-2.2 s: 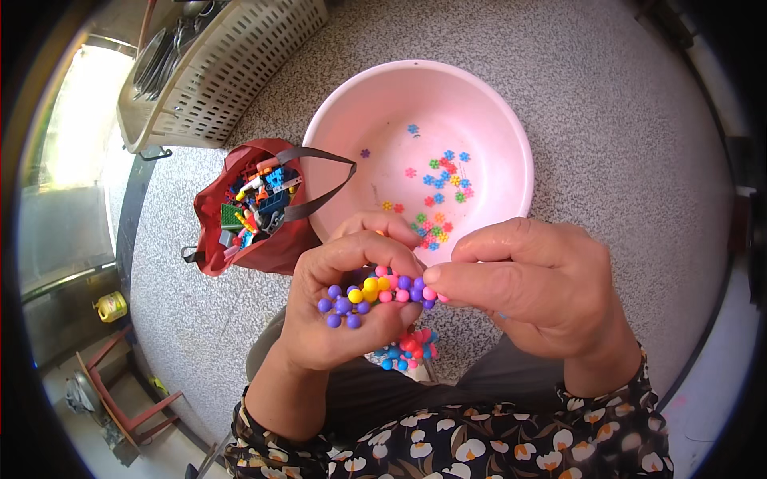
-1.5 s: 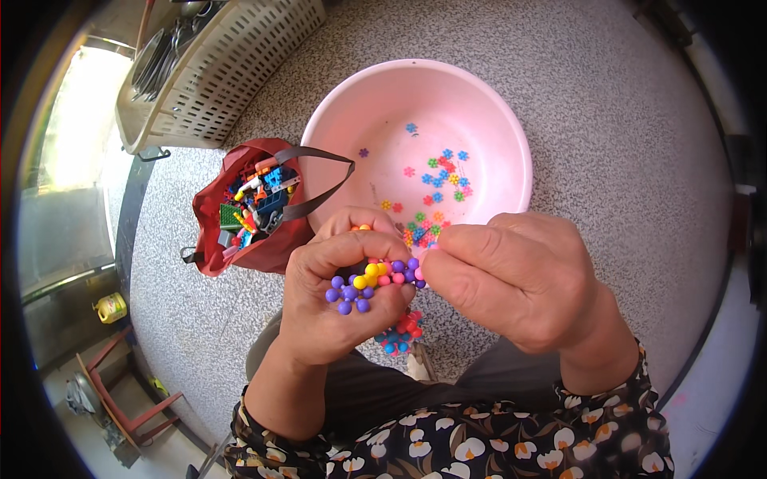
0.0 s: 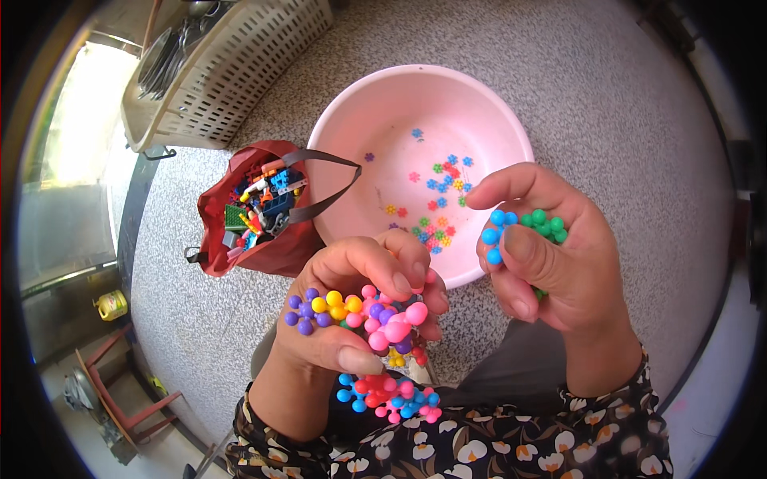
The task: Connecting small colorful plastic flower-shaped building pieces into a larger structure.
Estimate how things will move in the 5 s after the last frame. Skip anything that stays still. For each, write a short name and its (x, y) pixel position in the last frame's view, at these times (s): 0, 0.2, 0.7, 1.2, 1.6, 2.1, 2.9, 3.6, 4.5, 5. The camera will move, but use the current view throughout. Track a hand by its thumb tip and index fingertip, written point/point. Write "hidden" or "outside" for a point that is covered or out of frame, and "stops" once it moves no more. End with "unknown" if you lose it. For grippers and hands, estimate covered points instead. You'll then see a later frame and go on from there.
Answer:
multicolored flower-piece structure: (378, 341) (380, 340) (394, 335) (401, 332) (396, 330) (390, 328) (373, 304) (366, 297) (361, 285) (370, 286)
blue flower piece: (499, 235) (500, 250) (475, 312) (470, 315) (481, 313) (461, 316) (447, 265) (434, 248) (425, 230) (437, 234)
pink flower piece: hidden hidden (535, 293) (531, 310) (545, 306) (519, 313) (488, 269) (467, 272) (426, 304) (423, 297)
dark green flower piece: (545, 226) (549, 244) (552, 276) (555, 310) (568, 304) (551, 325) (513, 230) (502, 265) (476, 281) (468, 273)
light green flower piece: (541, 292) (542, 314) hidden hidden hidden hidden (515, 300) (490, 320) (485, 332) (483, 338)
left hand: (362, 382)/(400, 290) (363, 385)/(405, 294) (406, 392)/(425, 312) (433, 370)/(447, 307) (424, 362)/(432, 311) (422, 356)/(426, 307) (403, 314)/(386, 276) (387, 298)/(363, 259) (379, 292)/(358, 248) (397, 300)/(370, 246)
right hand: (516, 219)/(467, 212) (512, 257)/(463, 214) (484, 326)/(467, 276) (472, 330)/(469, 297) (486, 326)/(483, 290) (455, 337)/(449, 300) (488, 227)/(457, 225) (463, 285)/(429, 264) (440, 311)/(424, 289) (445, 299)/(432, 286)

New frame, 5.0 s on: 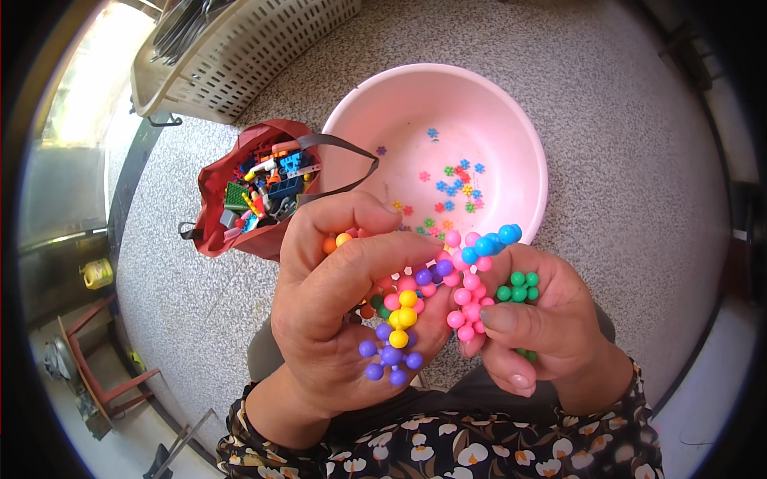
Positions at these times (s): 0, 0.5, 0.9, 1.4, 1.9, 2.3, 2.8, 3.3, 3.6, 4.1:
multicolored flower-piece structure: (413, 291) (420, 298) (416, 293) (422, 297) (427, 305) (437, 300) (434, 289) (428, 286) (426, 280) (430, 265)
blue flower piece: (491, 244) (498, 263) (485, 259) (490, 266) (499, 277) (506, 278) (472, 283) (456, 286) (448, 281) (451, 254)
pink flower piece: (470, 308) (470, 314) (467, 329) (469, 331) (473, 322) (480, 320) (470, 310) hidden hidden hidden
dark green flower piece: (519, 287) (520, 285) (532, 298) (531, 302) (524, 288) (541, 284) (524, 288) (517, 293) (517, 288) (514, 273)
light green flower piece: (527, 353) (529, 356) (532, 356) (536, 356) (540, 357) (547, 353) (525, 356) (516, 344) (512, 338) (506, 329)
left hand: (438, 308)/(421, 249) (449, 327)/(426, 257) (444, 312)/(424, 249) (450, 319)/(426, 250) (463, 334)/(432, 263) (470, 369)/(444, 260) (448, 324)/(440, 261) (448, 326)/(434, 272) (447, 324)/(435, 263) (453, 281)/(445, 224)
right hand: (495, 311)/(479, 297) (491, 315)/(466, 281) (488, 342)/(483, 307) (486, 343)/(472, 310) (493, 319)/(481, 295) (504, 317)/(494, 297) (482, 313)/(477, 299) (469, 308)/(470, 297) (472, 302)/(473, 292) (474, 282)/(471, 270)

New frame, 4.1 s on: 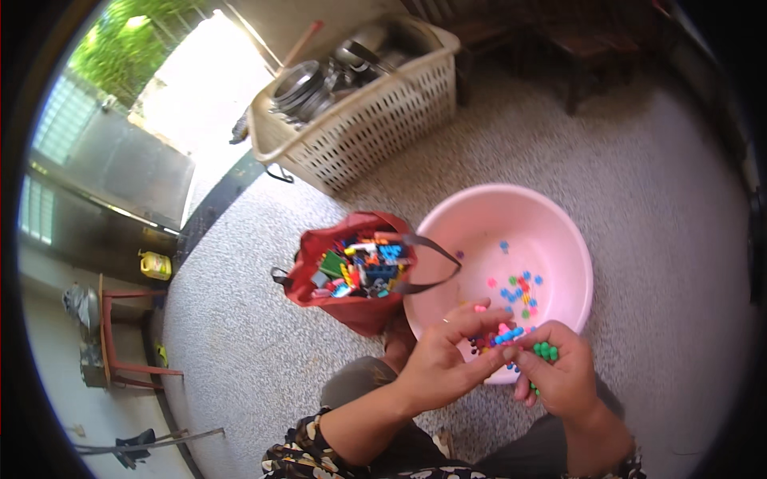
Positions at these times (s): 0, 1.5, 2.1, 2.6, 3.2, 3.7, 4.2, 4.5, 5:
multicolored flower-piece structure: (494, 341) (495, 322) (494, 319) (491, 315) (501, 330) (522, 329) (518, 342) (516, 347) (519, 362)
blue flower piece: (508, 335) (495, 300) (491, 299) (487, 297) (472, 293) (482, 282) (480, 297) (478, 304) (479, 329)
pink flower piece: hidden hidden hidden hidden (492, 320) (510, 299) (514, 313) (516, 321) (518, 336)
dark green flower piece: (545, 352) (536, 319) (535, 316) (530, 311) (577, 298) (591, 299) (567, 309) (571, 304) (572, 305)
light green flower piece: (535, 388) (523, 359) (515, 349) (511, 343) (570, 338) (579, 350) stops
left hand: (507, 351)/(507, 317) (497, 318)/(498, 288) (494, 315)/(495, 288) (489, 308)/(488, 282) (471, 307)/(482, 289) (487, 322)/(503, 292) (504, 352)/(528, 312) (503, 367)/(538, 309) (501, 382)/(531, 315)
right hand: (519, 356)/(518, 348) (514, 320)/(508, 313) (514, 310)/(510, 303) (510, 302)/(505, 295) (558, 292)/(548, 289) (578, 292)/(559, 294) (561, 302)/(546, 309) (555, 299)/(539, 303) (567, 306)/(551, 287)

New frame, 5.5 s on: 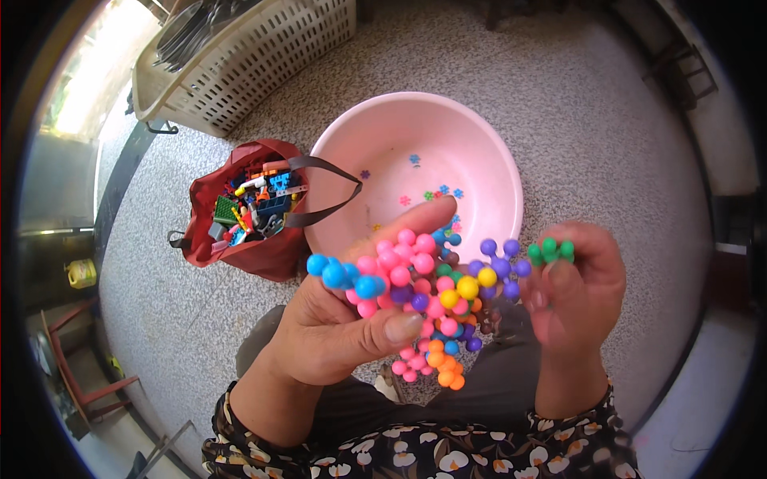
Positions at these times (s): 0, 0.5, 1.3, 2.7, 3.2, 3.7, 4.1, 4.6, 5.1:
multicolored flower-piece structure: (431, 295) (439, 281) (428, 272) (422, 268) (439, 275) (435, 271) (421, 274) (427, 258) (410, 240)
blue flower piece: (344, 277) (369, 255) (362, 250) (367, 227) (382, 228) (382, 235) (356, 230) (391, 230) (336, 296)
pink flower piece: (405, 255) (419, 241) (405, 232) (406, 232) (425, 232) (420, 228) (404, 229) (382, 230) (360, 231)
dark green flower piece: (550, 251) (499, 311) (475, 284) (452, 277) (476, 285) (479, 275) (464, 285) (465, 257) (457, 228)
red flower piece: hidden (554, 322) (536, 309) (520, 306) (530, 233) (536, 222) (558, 262) (551, 271) (470, 323)
light green flower piece: hidden hidden hidden hidden (549, 265) (549, 263) (553, 288) (544, 316) (529, 353)
left hand: (424, 334)/(436, 211) (432, 309)/(438, 226) (416, 288)/(434, 248) (415, 287)/(429, 237) (407, 302)/(441, 238) (414, 292)/(437, 237) (411, 294)/(428, 233) (416, 287)/(429, 236) (414, 271)/(386, 200)
right hand: (544, 265)/(547, 235) (486, 336)/(508, 303) (474, 307)/(489, 280) (461, 294)/(475, 278) (541, 216)/(521, 193) (589, 194)/(529, 192) (605, 249)/(537, 251) (543, 287)/(525, 234) (445, 359)/(484, 291)

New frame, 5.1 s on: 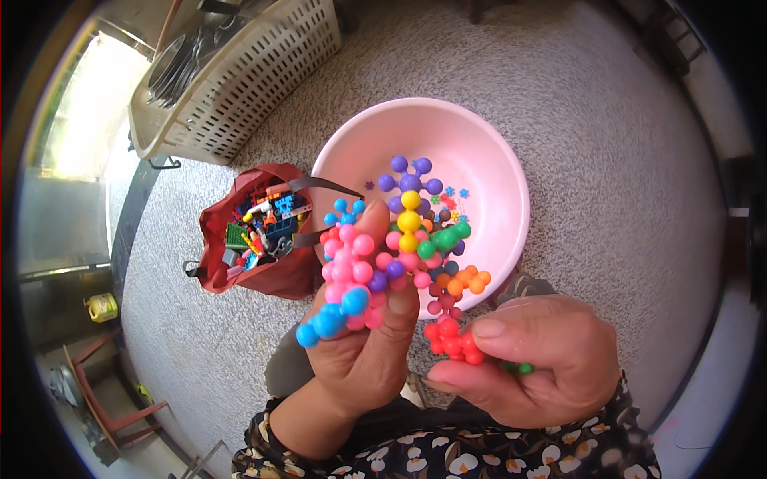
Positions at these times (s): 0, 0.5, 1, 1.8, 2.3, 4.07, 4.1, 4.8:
multicolored flower-piece structure: (398, 257) (407, 268) (397, 261) (377, 253) (377, 217) (416, 266) (415, 267) (410, 262)
blue flower piece: (331, 319) (381, 360) (370, 341) (371, 333) (309, 214) (387, 224) (387, 224) (381, 226)
pink flower piece: (348, 254) (371, 286) (362, 273) (347, 268) (340, 194) (421, 232) (420, 232) (410, 230)
dark green flower piece: (445, 239) (459, 247) (447, 234) (428, 223) (408, 199) (446, 299) (445, 299) (440, 284)
red flower piece: (455, 340) (448, 304) (432, 291) (393, 253) (376, 236) (396, 293) stops
light green flower piece: (519, 368) hidden hidden hidden (521, 303) (481, 310) (478, 307) (462, 294)
left hand: (405, 288)/(371, 220) (417, 306)/(383, 242) (406, 303)/(377, 242) (347, 286)/(351, 217) (380, 232)/(366, 190) (424, 311)/(422, 234) (423, 311)/(421, 232) (422, 302)/(414, 231)
right hand: (439, 374)/(460, 312) (449, 327)/(488, 296) (436, 325)/(457, 309) (413, 310)/(427, 271) (445, 304)/(470, 217) (492, 330)/(492, 317) (489, 329)/(485, 316) (479, 296)/(473, 280)

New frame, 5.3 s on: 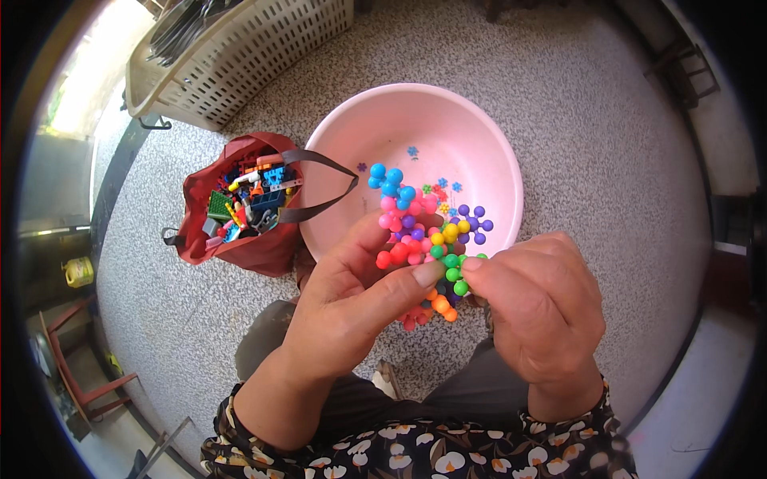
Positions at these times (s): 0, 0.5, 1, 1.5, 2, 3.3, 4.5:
multicolored flower-piece structure: (422, 239) (428, 240) (432, 248) (431, 259) (426, 268) (466, 337) (451, 329)
blue flower piece: (391, 186) (395, 188) (403, 178) (378, 203) (362, 229) (491, 273) (591, 220)
pink flower piece: (422, 204) (426, 202) (427, 206) (418, 211) (399, 219) hidden hidden
dark green flower piece: (446, 257) (449, 255) (447, 264) (445, 269) (442, 278) (472, 363) (559, 315)
red flower piece: (398, 253) (404, 257) (401, 256) (393, 277) hidden (455, 330) (563, 254)
light green flower piece: (463, 272) (469, 269) (471, 271) (472, 293) (466, 298) (514, 276) hidden
left hand: (426, 268)/(425, 209) (438, 278)/(432, 211) (418, 268)/(433, 216) (429, 292)/(440, 224) (356, 273)/(418, 228) (441, 297)/(478, 307) (421, 324)/(444, 266)
right hand: (478, 295)/(481, 264) (484, 289)/(489, 259) (487, 294)/(489, 261) (492, 293)/(494, 288) (485, 308)/(485, 297) (472, 312)/(451, 284) (587, 244)/(540, 216)

